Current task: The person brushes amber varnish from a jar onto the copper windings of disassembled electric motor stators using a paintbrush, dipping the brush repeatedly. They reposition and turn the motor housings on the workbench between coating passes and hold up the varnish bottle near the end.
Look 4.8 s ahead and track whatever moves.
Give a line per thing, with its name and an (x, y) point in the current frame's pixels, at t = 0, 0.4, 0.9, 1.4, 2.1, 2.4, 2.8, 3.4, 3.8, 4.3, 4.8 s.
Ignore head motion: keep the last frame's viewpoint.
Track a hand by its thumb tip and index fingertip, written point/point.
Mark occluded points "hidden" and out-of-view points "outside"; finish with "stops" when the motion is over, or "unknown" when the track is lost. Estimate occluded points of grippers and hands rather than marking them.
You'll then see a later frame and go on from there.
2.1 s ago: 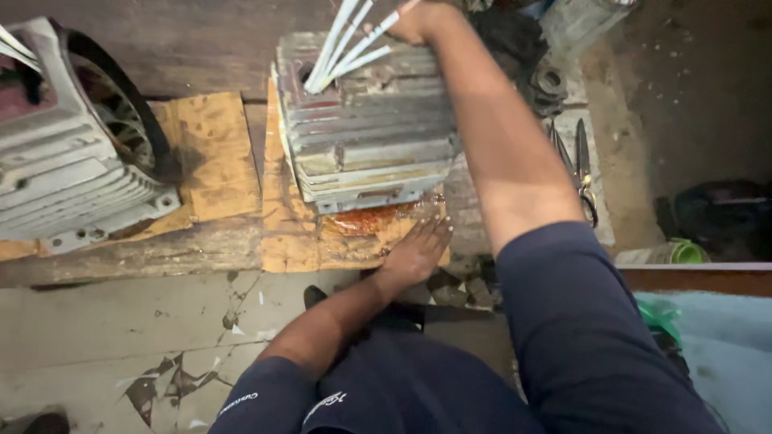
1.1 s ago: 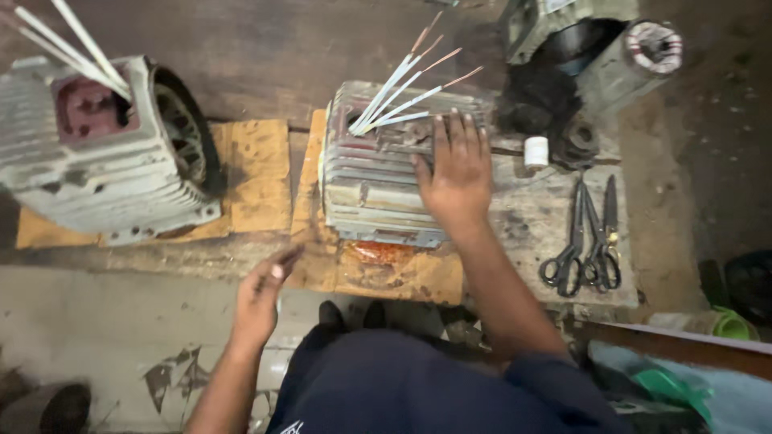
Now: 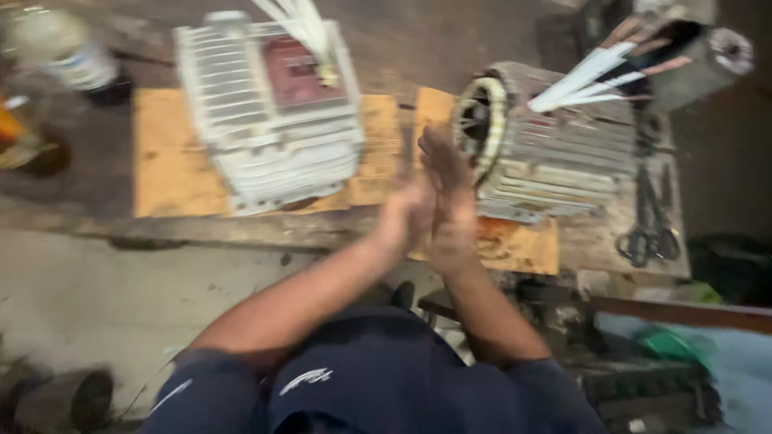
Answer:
open amber varnish jar: (22, 142) (22, 142) (22, 142) (22, 142) (67, 173) (73, 171) (95, 169) (135, 156) (131, 137) (169, 137) (167, 152)
orange-handled paintbrush: (7, 123) (7, 123) (7, 123) (7, 123) (31, 170) (15, 185) (67, 192) (81, 182) (76, 162) (144, 190) (195, 177)
left hand: (412, 190)/(438, 177) (378, 165)/(396, 141) (367, 241)/(317, 139) (74, 208)/outside (90, 204)/(39, 141) (107, 199)/(65, 137) (121, 199)/(85, 136) (140, 171)/(132, 122) (147, 159)/(135, 104) (172, 162)/(172, 105) (174, 185)/(168, 118)
right hand: (482, 237)/(452, 145) (388, 213)/(406, 146) (361, 290)/(332, 190) (73, 179)/(91, 128) (76, 188)/(81, 173) (55, 223)/(54, 197) (101, 220)/(107, 200) (98, 235)/(84, 195) (85, 206)/(86, 177) (149, 228)/(170, 216) (202, 209)/(218, 200)

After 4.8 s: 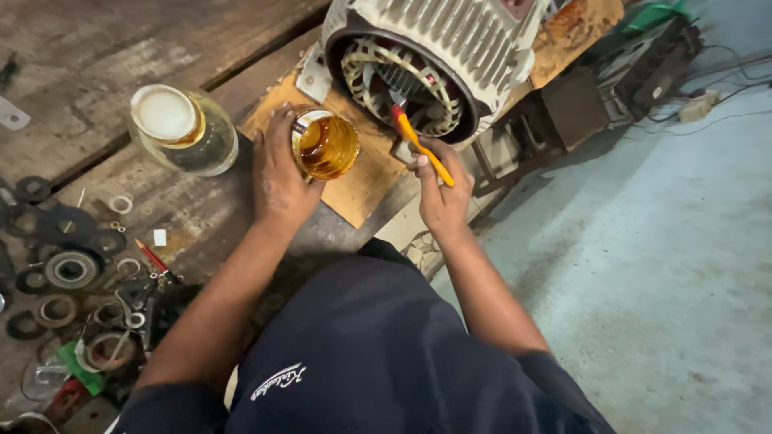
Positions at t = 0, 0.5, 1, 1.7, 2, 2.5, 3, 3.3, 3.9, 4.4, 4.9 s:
open amber varnish jar: (322, 143) (309, 151) (307, 150) (311, 146) (311, 145) (316, 146) (321, 149) (350, 152) (348, 147) (312, 129) (309, 124)
orange-handled paintbrush: (413, 136) (414, 137) (406, 133) (399, 128) (416, 130) (408, 129) (435, 172) (393, 212) (377, 195) (419, 143) (416, 136)
left hand: (328, 171)/(289, 112) (330, 171)/(272, 118) (324, 172)/(269, 123) (325, 167)/(272, 116) (326, 165)/(273, 115) (334, 166)/(281, 113) (326, 161)/(290, 119) (340, 167)/(325, 123) (335, 162)/(325, 122) (317, 149)/(283, 96) (318, 153)/(274, 94)
right hand: (425, 159)/(424, 143) (421, 149)/(422, 133) (409, 142)/(408, 129) (404, 136)/(406, 126) (420, 131)/(422, 119) (415, 129)/(414, 115) (454, 171)/(452, 161) (406, 243)/(395, 225) (386, 217)/(381, 197) (427, 168)/(428, 152) (424, 143)/(427, 131)

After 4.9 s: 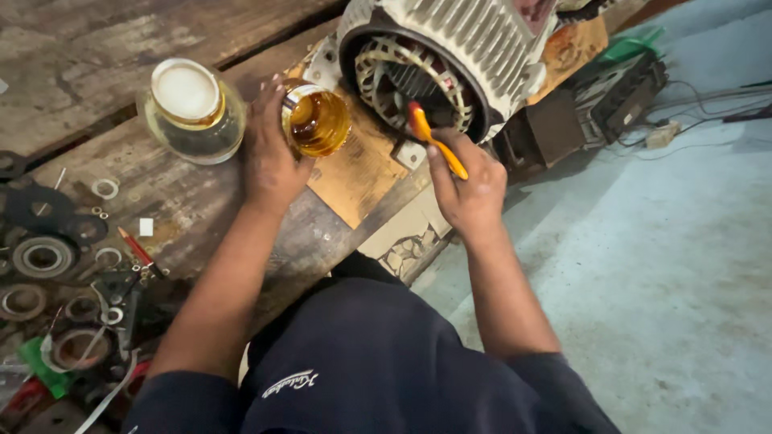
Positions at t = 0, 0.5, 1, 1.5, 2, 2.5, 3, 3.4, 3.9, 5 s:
open amber varnish jar: (315, 118) (316, 118) (313, 117) (310, 114) (324, 177) (526, 178) (608, 115) (609, 66) (506, 84) (502, 102)
orange-handled paintbrush: (429, 137) (445, 154) (424, 147) (418, 143) (489, 181) (633, 220) (634, 161) (613, 112) (613, 41) outside
left hand: (317, 150)/(280, 85) (321, 146)/(279, 84) (325, 140)/(277, 79) (328, 132)/(276, 62) (349, 195)/(291, 145) (497, 202)/(533, 151) (568, 127)/(626, 92) (575, 80)/(623, 30) (513, 108)/(488, 59) (522, 127)/(502, 80)
right hand: (431, 146)/(435, 135) (442, 154)/(446, 145) (428, 161)/(435, 151) (414, 174)/(423, 161) (510, 196)/(506, 179) (657, 235)/(651, 219) (617, 184)/(642, 162) (611, 121)/(622, 115) (622, 58)/(619, 42) (541, 3)/outside

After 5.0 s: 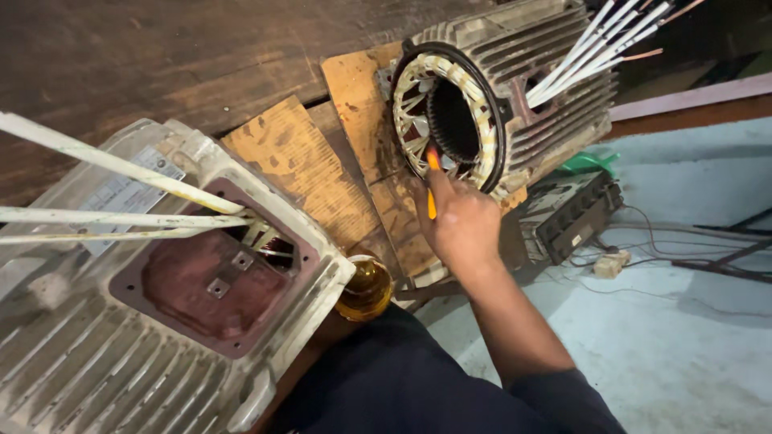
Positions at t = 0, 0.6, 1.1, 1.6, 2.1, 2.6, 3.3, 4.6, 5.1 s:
open amber varnish jar: (363, 287) (358, 285) (350, 279) (349, 270) (342, 264) (359, 269) (420, 283) (451, 262) (493, 224)
orange-handled paintbrush: (432, 175) (428, 159) (455, 186) (666, 90) (601, 74) (611, 34) (640, 3) (591, 33) outside
left hand: (388, 317)/(363, 264) (386, 312)/(364, 262) (374, 301)/(352, 255) (369, 284)/(339, 246) (365, 271)/(329, 244) (384, 276)/(342, 248) (441, 287)/(391, 259) (462, 272)/(424, 246) (471, 248)/(481, 214)
right hand: (414, 185)/(422, 172) (406, 176)/(419, 161) (447, 200)/(453, 181) (673, 96)/(679, 80) (616, 85)/(617, 59) (608, 51)/(590, 24) outside (597, 39)/(582, 26) outside

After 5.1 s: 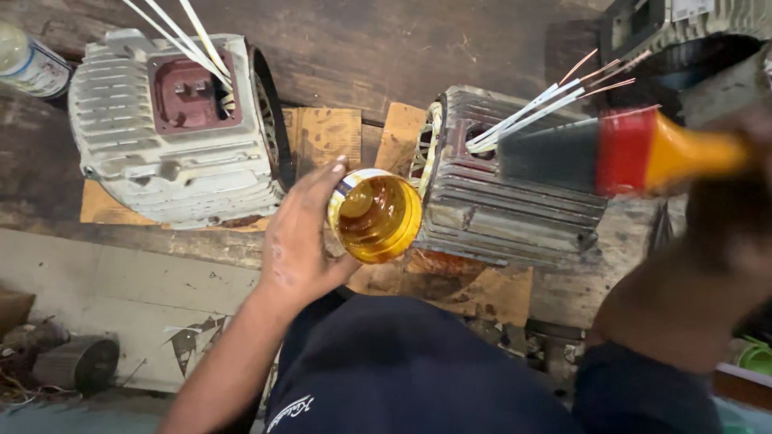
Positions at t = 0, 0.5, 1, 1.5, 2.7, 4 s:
open amber varnish jar: (373, 215) (388, 172) (374, 169) (346, 159) outside outside
orange-handled paintbrush: (688, 154) (485, 272) (421, 244) (433, 261) (459, 145) (73, 177)
labelled clear varnish bottle with white cap: (30, 63) (30, 63) (30, 63) (30, 63) (30, 63) outside
left hand: (361, 243)/(337, 164) (357, 179)/(376, 130) (334, 171)/(366, 140) (313, 162)/(336, 130) (31, 157)/outside outside
right hand: (691, 150)/(682, 127) (502, 318)/(481, 293) (418, 268)/(408, 239) (434, 299)/(426, 271) (451, 203)/(462, 189) (82, 222)/(62, 184)

